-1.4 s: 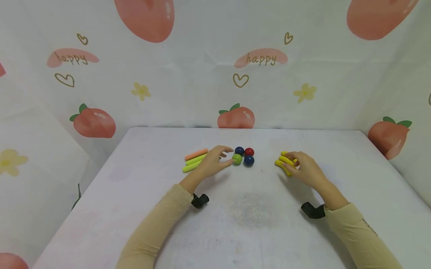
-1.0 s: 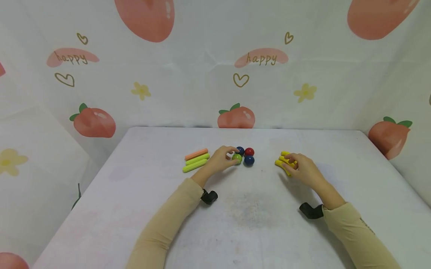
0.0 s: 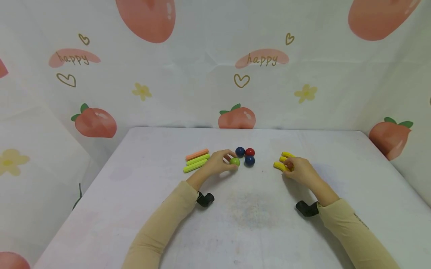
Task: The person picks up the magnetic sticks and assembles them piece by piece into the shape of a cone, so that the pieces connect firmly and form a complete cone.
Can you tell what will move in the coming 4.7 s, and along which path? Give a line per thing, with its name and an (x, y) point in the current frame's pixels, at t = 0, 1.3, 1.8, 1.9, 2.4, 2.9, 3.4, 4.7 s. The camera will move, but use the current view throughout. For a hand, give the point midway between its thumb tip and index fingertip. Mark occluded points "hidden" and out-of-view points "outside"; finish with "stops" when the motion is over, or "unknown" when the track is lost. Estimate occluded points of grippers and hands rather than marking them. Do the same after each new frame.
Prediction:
green magnetic ball: (235, 162) (238, 186) (239, 184) (242, 186) (246, 188) (251, 186) (254, 195) hidden
curved yellow magnetic stick: (281, 167) (253, 189) (251, 198) (249, 205) (241, 208) (243, 200) (237, 196) hidden
left hand: (236, 163) (238, 188) (239, 185) (240, 186) (242, 187) (237, 201) (232, 191) unknown
right hand: (283, 170) (253, 193) (247, 197) (246, 198) (243, 192) (249, 190) (253, 198) (286, 166)

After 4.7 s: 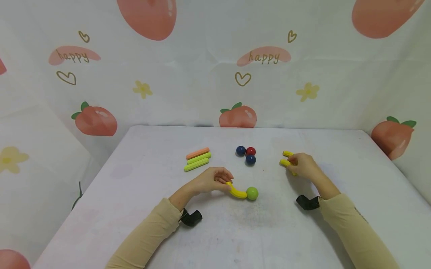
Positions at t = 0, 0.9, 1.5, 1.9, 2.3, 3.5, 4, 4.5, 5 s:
green magnetic ball: hidden (252, 193) (256, 196) (259, 197) (262, 197) hidden hidden (265, 193) (265, 193)
dark blue magnetic ball: (251, 160) (251, 160) (251, 160) (251, 160) (251, 160) (250, 159) (250, 162) (243, 168) (238, 178)
curved yellow magnetic stick: hidden (236, 193) (241, 202) (246, 206) (254, 208) (262, 211) stops
curved yellow magnetic stick: (288, 164) (261, 179) (259, 177) (257, 178) (254, 180) hidden hidden (254, 181) (255, 182)
right hand: (288, 166) (261, 177) (256, 180) (254, 181) (252, 185) unknown

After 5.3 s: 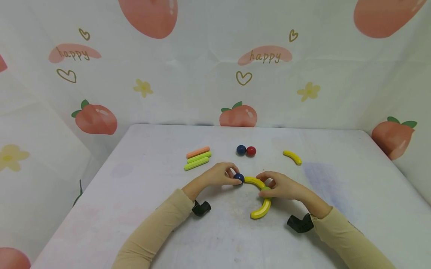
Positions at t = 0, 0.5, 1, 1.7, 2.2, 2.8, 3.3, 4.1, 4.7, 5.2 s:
green magnetic ball: (265, 193) (265, 194) (260, 200) (244, 210) (238, 203) (238, 196) (232, 201) (227, 199) stops
dark blue magnetic ball: (238, 179) (240, 178) (242, 176) (250, 178) (254, 177) (261, 180) (258, 187) (257, 194) stops
curved yellow magnetic stick: (262, 211) (260, 212) (247, 214) (226, 207) (224, 197) (227, 187) stops
curved yellow magnetic stick: (255, 182) (255, 182) (254, 183) (255, 198) (253, 197) (255, 195) (250, 201) (244, 205) stops
left hand: (238, 180) (239, 179) (241, 177) (247, 177) (246, 173) (227, 178) (227, 182) (229, 180) stops
right hand: (256, 187) (255, 188) (253, 186) (249, 181) (251, 179) (258, 181) (255, 189) (276, 164) (294, 155) (292, 157)

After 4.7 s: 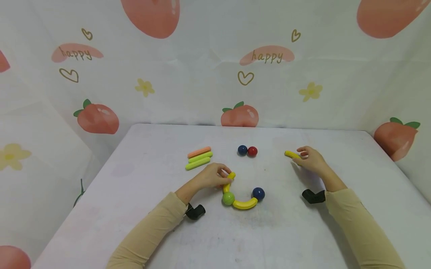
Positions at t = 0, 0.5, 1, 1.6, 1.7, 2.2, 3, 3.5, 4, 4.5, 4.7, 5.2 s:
green magnetic ball: (228, 199) (228, 199) (228, 199) (228, 199) (228, 199) (231, 200) (243, 210) (250, 212) stops
dark blue magnetic ball: (258, 194) (258, 194) (258, 194) (258, 194) (259, 194) (260, 193) (266, 190) (270, 191) stops
curved yellow magnetic stick: (227, 185) (227, 185) (227, 184) (227, 184) (227, 185) (228, 186) (234, 195) (238, 199) stops
curved yellow magnetic stick: (245, 205) (245, 205) (245, 205) (245, 205) (245, 205) (248, 206) (261, 207) (268, 209) stops
curved yellow magnetic stick: (292, 155) (292, 157) (278, 167) (267, 177) (265, 177) (265, 176) (260, 176) stops
left hand: (230, 179) (230, 179) (230, 179) (231, 179) (231, 180) (231, 180) (236, 187) (235, 193) (235, 195) (235, 169) (237, 158) (242, 148)
right hand: (295, 155) (293, 158) (276, 170) (265, 179) (263, 179) (260, 178) (257, 185) stops

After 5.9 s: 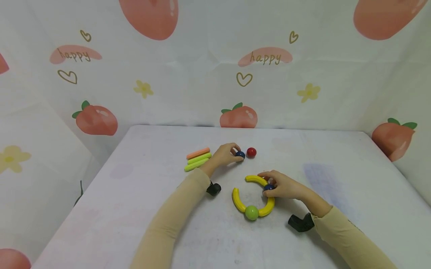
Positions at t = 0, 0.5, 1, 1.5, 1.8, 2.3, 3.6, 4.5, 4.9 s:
green magnetic ball: (251, 213) (251, 213) (251, 213) (251, 213) (251, 212) (250, 214) (237, 201) (233, 191) (233, 191)
dark blue magnetic ball: (269, 189) (269, 189) (269, 189) (269, 189) (269, 189) (268, 191) (261, 184) stops
dark blue magnetic ball: (240, 156) (239, 169) (236, 180) (238, 183) (239, 183) (239, 183) (234, 172) (236, 166) (236, 166)
curved yellow magnetic stick: (238, 201) (238, 201) (238, 201) (236, 201) (236, 201) (236, 202) (228, 189) (227, 179) (227, 178)
curved yellow magnetic stick: (268, 208) (268, 208) (268, 208) (268, 208) (267, 208) (267, 208) (253, 201) (248, 195) (248, 195)
curved yellow magnetic stick: (257, 179) (257, 179) (257, 179) (257, 179) (255, 181) (255, 181) (249, 173) (250, 169) (250, 169)
left hand: (240, 156) (239, 170) (236, 181) (238, 183) (239, 184) (239, 184) (233, 172) (229, 170) (227, 167)
right hand: (259, 187) (259, 186) (259, 187) (259, 187) (258, 187) (256, 184) (252, 184) (252, 180) (253, 180)

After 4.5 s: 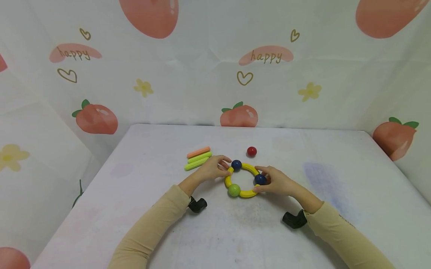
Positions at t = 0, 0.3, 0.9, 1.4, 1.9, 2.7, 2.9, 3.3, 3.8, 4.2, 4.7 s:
straight lime green magnetic stick: (197, 164) (197, 164) (197, 164) (202, 165) (202, 166) (226, 156) (229, 153) (238, 152) stops
left hand: (229, 169) (228, 166) (204, 158) (201, 163) (202, 164) (225, 151) (228, 149) (236, 148) (237, 150) stops

